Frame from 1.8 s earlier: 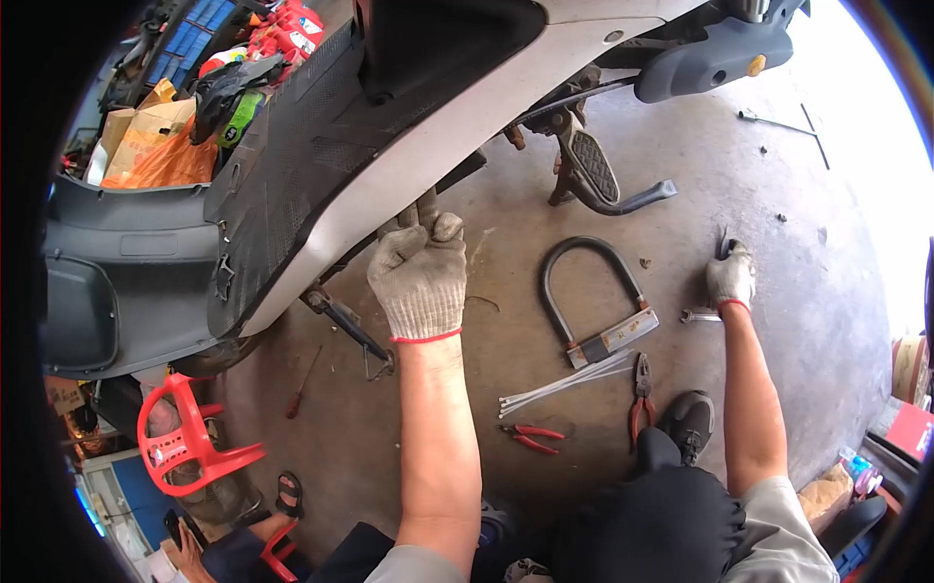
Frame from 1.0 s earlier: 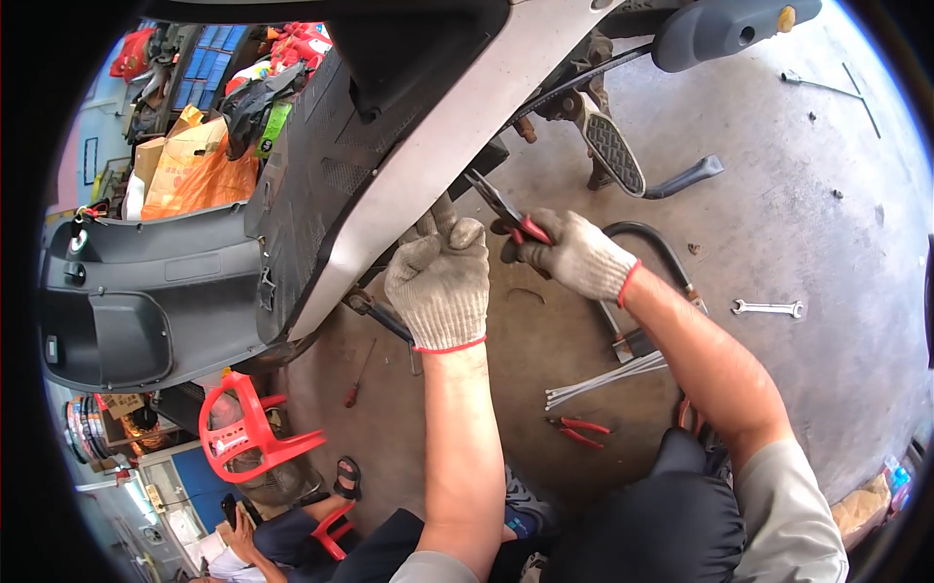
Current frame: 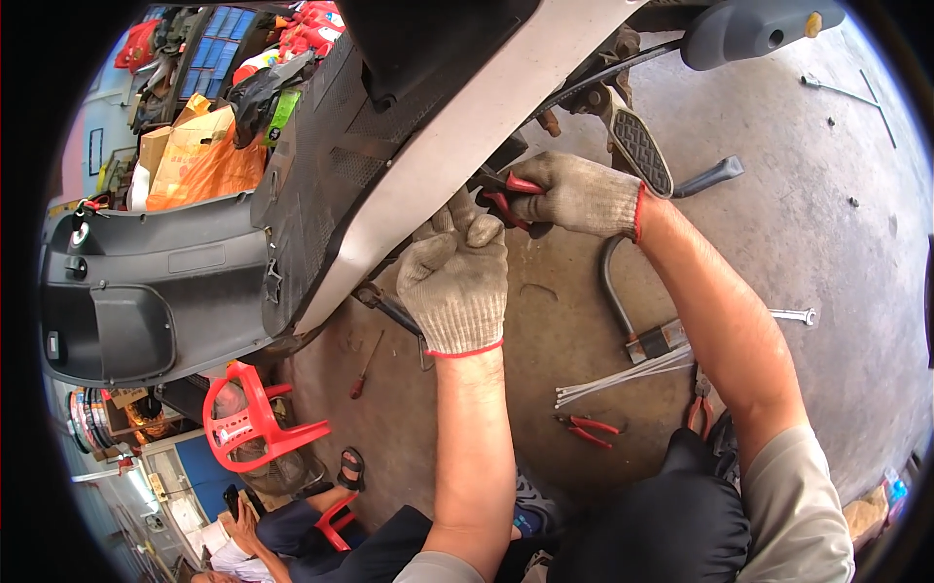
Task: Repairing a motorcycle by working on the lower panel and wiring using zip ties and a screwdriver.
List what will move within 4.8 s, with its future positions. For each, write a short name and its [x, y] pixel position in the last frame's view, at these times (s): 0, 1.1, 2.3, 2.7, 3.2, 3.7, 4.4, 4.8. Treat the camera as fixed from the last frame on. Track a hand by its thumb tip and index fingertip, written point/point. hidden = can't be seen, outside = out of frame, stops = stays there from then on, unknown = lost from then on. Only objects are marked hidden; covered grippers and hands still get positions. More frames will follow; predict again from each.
right hand: [516, 209]/[518, 212] [498, 205]/[515, 196] [501, 205]/[498, 186] [501, 196]/[498, 175] [500, 197]/[491, 171] [498, 200]/[492, 168] [504, 200]/[494, 171] [500, 204]/[492, 178]

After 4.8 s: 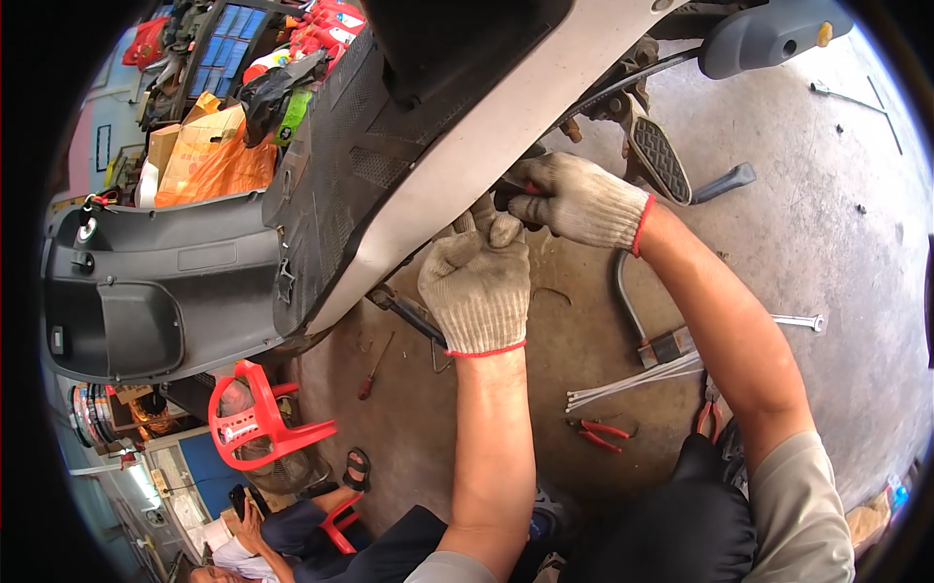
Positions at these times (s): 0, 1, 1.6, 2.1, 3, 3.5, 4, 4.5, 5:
red-handled long-nose pliers: [520, 187] [510, 183] [514, 181] [532, 199] [549, 220] [664, 260] [752, 275] stops
white zip tie: hidden hidden hidden hidden [505, 177] [487, 184] stops
left hand: [469, 241]/[432, 185] [468, 249]/[431, 185] [464, 246]/[433, 191] [452, 234]/[441, 188] [493, 208]/[492, 195] [489, 205]/[494, 198] [479, 207]/[495, 202] [472, 210]/[489, 205] [469, 206]/[485, 205]
right hand: [518, 208]/[509, 182] [509, 204]/[519, 186] [525, 196]/[528, 185] [545, 216]/[555, 208] [576, 235]/[579, 223] [687, 275]/[686, 264] [575, 169]/[554, 151] [529, 112]/[545, 127] [530, 109]/[547, 133]

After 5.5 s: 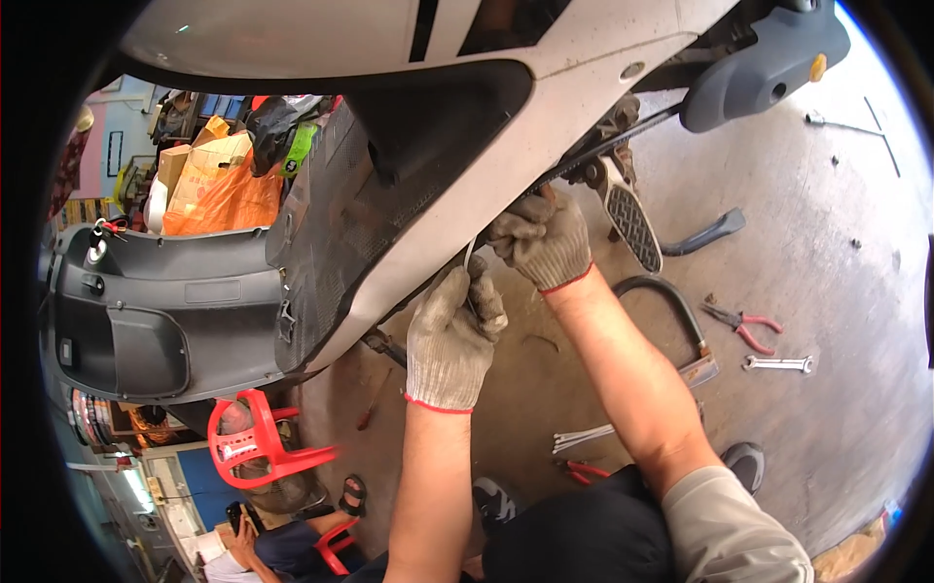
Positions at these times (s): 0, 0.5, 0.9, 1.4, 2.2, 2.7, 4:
white zip tie: [468, 254] [474, 253] [475, 254] [505, 244] [552, 215] [560, 221] [545, 216]
left hand: [451, 270]/[469, 268] [457, 279]/[467, 265] [456, 272]/[474, 263] [479, 267]/[493, 247] [566, 197]/[538, 164] [521, 202]/[522, 177] [542, 186]/[557, 180]
right hand: [529, 176]/[531, 174] [536, 177]/[533, 181] [541, 182]/[532, 183] [508, 244]/[515, 246] [550, 242]/[571, 208] [563, 245]/[581, 209] [550, 239]/[563, 218]

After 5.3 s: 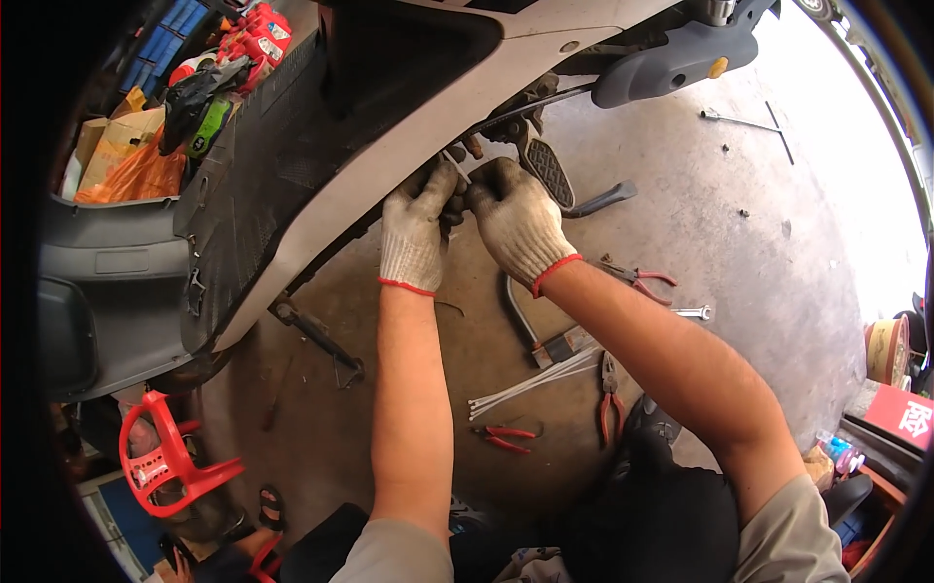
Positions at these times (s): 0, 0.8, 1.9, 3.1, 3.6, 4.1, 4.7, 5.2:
white zip tie: [455, 166] hidden hidden [479, 169] [472, 167] [458, 153] [457, 158] [470, 152]
left hand: [447, 163]/[454, 163] [458, 158]/[460, 151] [471, 179]/[449, 148] [452, 171]/[454, 162] [445, 174]/[453, 175] [427, 150]/[447, 152] [423, 183]/[438, 179] [429, 192]/[446, 199]
right hand: [477, 186]/[482, 183] [523, 153]/[504, 130] [479, 156]/[493, 149] [478, 173]/[479, 176] [477, 177]/[482, 176] [457, 165]/[448, 157] [458, 172]/[451, 167] [468, 170]/[461, 175]

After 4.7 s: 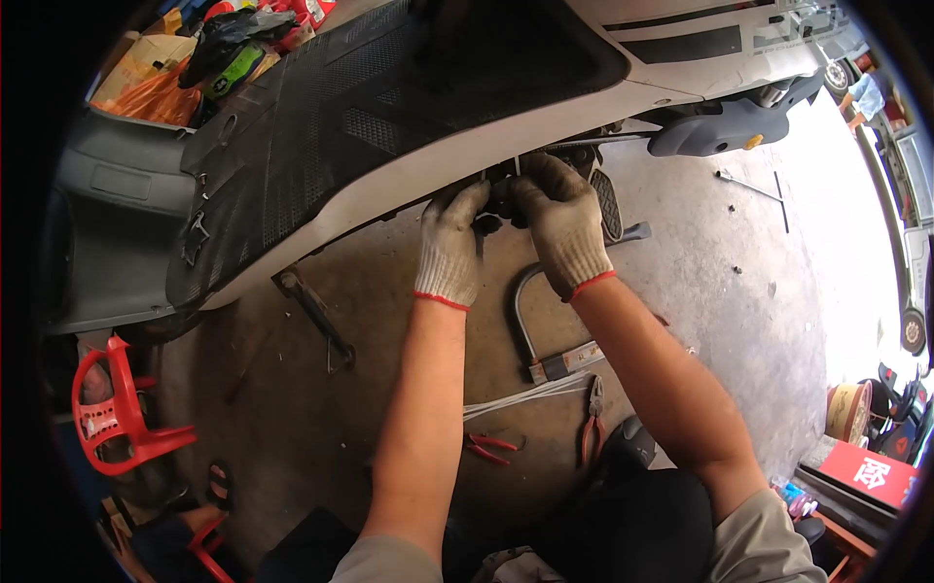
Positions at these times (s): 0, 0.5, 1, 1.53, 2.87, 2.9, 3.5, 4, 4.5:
white zip tie: [517, 166] [533, 164] [539, 160] [539, 160] [505, 190] [502, 189] [498, 177] [500, 173] [499, 166]
left hand: [478, 182]/[491, 181] [482, 192]/[493, 203] [482, 189]/[491, 192] [482, 191]/[491, 189] [482, 213]/[487, 202] [480, 215]/[485, 204] [451, 214]/[451, 205] [430, 185]/[446, 177] [420, 181]/[439, 173]
right hand: [518, 180]/[508, 173] [531, 181]/[520, 184] [542, 174]/[530, 179] [541, 172]/[529, 175] [485, 218]/[493, 222] [487, 212]/[495, 216] [501, 187]/[491, 194] [509, 191]/[500, 181] [509, 177]/[497, 160]

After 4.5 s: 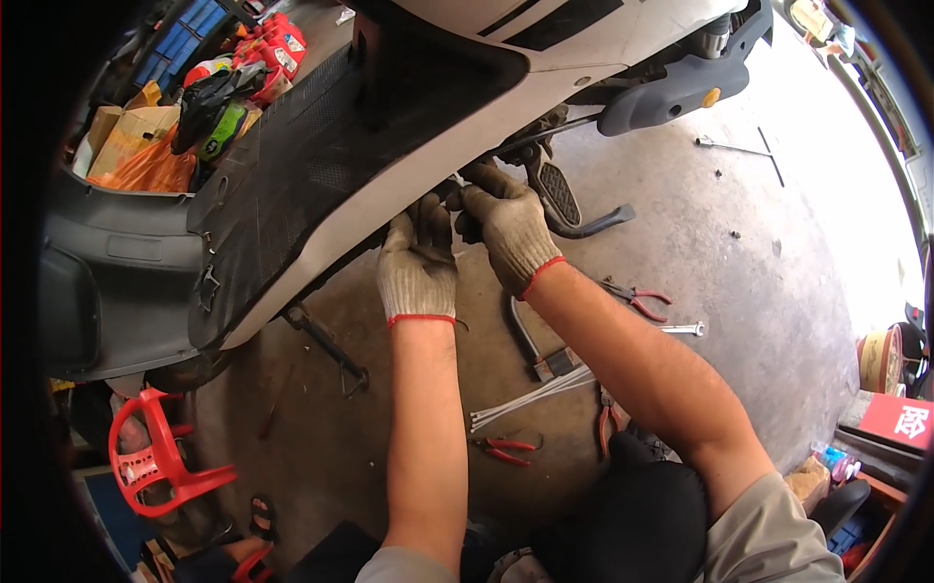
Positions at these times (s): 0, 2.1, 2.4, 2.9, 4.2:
white zip tie: [457, 181] [496, 178] [500, 175] [498, 183] [471, 201]
left hand: [391, 208]/[408, 197] [445, 202]/[465, 191] [455, 193]/[477, 185] [459, 193]/[483, 187] [414, 199]/[416, 180]
right hand: [466, 189]/[457, 175] [488, 204]/[499, 198] [486, 203]/[506, 199] [504, 216]/[515, 213] [493, 226]/[500, 226]

